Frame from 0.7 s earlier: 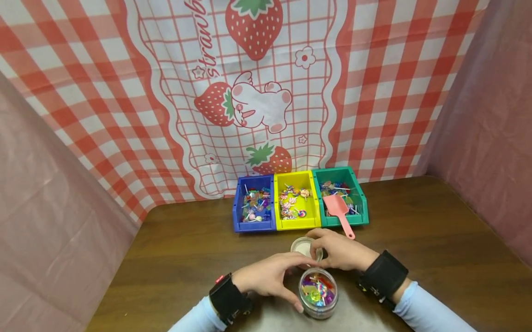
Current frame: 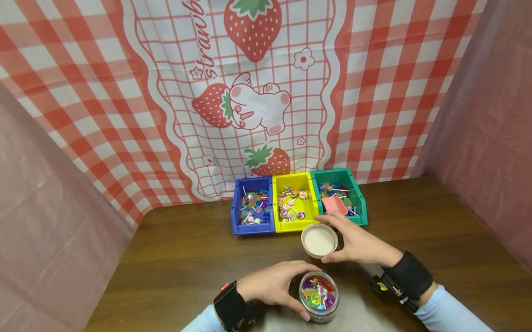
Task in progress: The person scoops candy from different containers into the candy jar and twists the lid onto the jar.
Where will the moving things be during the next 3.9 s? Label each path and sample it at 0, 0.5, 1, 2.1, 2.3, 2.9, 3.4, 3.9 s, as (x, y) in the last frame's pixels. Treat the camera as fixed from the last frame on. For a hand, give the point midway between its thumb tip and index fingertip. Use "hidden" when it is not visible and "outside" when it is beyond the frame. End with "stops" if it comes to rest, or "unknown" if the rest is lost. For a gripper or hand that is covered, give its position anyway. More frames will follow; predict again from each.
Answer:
cream round jar lid: (319, 241) (333, 251) (336, 262) (311, 282) stops
clear candy jar: (318, 297) (313, 294) (311, 288) (309, 293) stops
left hand: (320, 290) (314, 289) (311, 284) stops
right hand: (322, 238) (333, 250) (332, 258) (305, 286) (305, 289) (305, 295) (305, 295) (317, 294)

